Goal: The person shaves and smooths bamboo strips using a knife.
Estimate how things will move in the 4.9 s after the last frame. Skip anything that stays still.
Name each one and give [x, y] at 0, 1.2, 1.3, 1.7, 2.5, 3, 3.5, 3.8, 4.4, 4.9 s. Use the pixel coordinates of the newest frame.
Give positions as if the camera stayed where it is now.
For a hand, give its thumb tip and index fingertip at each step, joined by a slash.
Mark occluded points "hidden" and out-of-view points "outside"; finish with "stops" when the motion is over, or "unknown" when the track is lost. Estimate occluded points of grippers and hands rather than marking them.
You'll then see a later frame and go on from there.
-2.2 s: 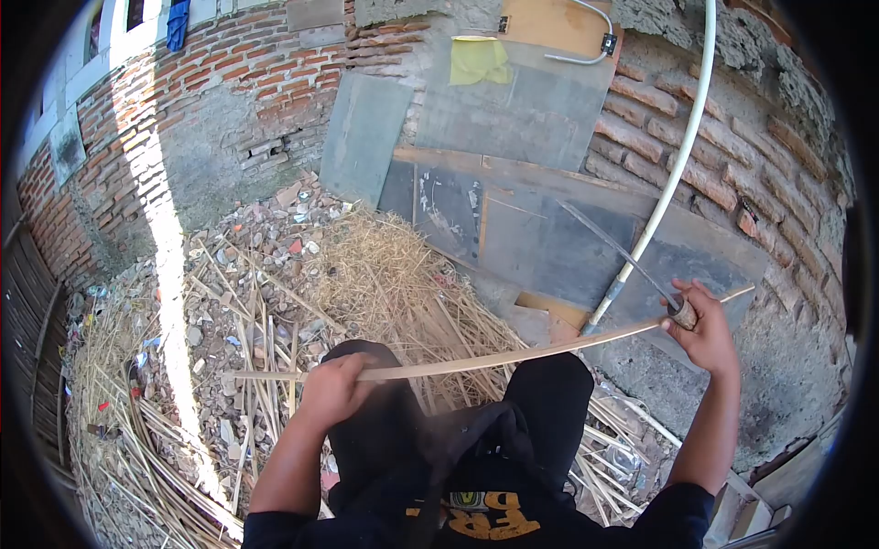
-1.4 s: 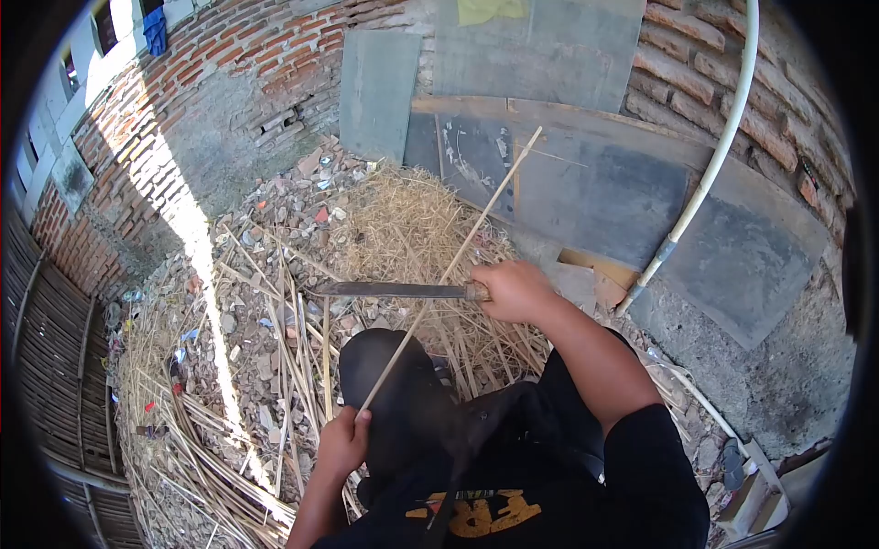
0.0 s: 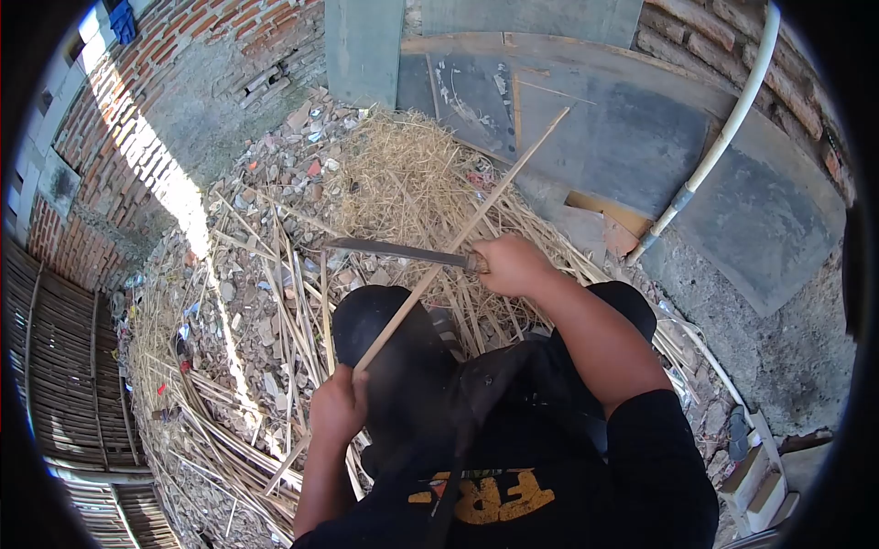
long thin bamboo strip: [429, 279] [415, 262] [413, 264] [417, 263] stops
long knife with wooden handle: [415, 253] [434, 211] [438, 207] [439, 209] [435, 208] [487, 165] [473, 178] [413, 260] [402, 273] [406, 250]
right hand: [491, 276]/[482, 259] [490, 251]/[484, 237] [497, 245]/[492, 229] [499, 252]/[495, 238] [499, 250]/[497, 239] [525, 218]/[524, 205] [511, 227]/[509, 212] [495, 269]/[485, 255] [483, 282]/[478, 269] [483, 274]/[477, 262]

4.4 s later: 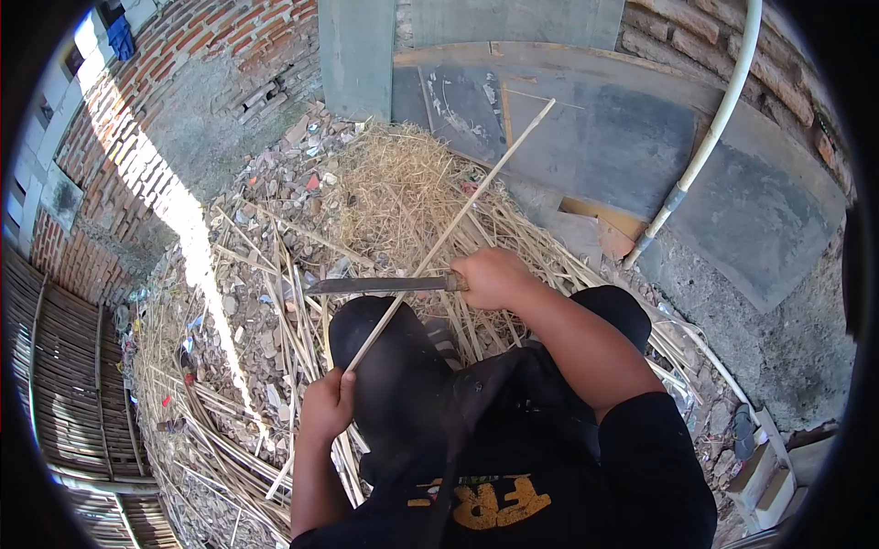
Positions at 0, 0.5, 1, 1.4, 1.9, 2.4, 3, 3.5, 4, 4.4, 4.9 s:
long knife with wooden handle: [393, 284] [397, 262] [423, 224] [458, 187] [425, 221] [403, 265] [413, 250] [418, 239] [458, 195] [406, 256] [395, 274]
right hand: [472, 291]/[468, 278] [472, 283]/[467, 271] [486, 261]/[482, 247] [497, 233]/[497, 223] [483, 259]/[483, 249] [478, 281]/[475, 268] [487, 271]/[484, 259] [481, 271]/[479, 260] [501, 240]/[501, 229] [474, 278]/[467, 267] [473, 286]/[467, 276]

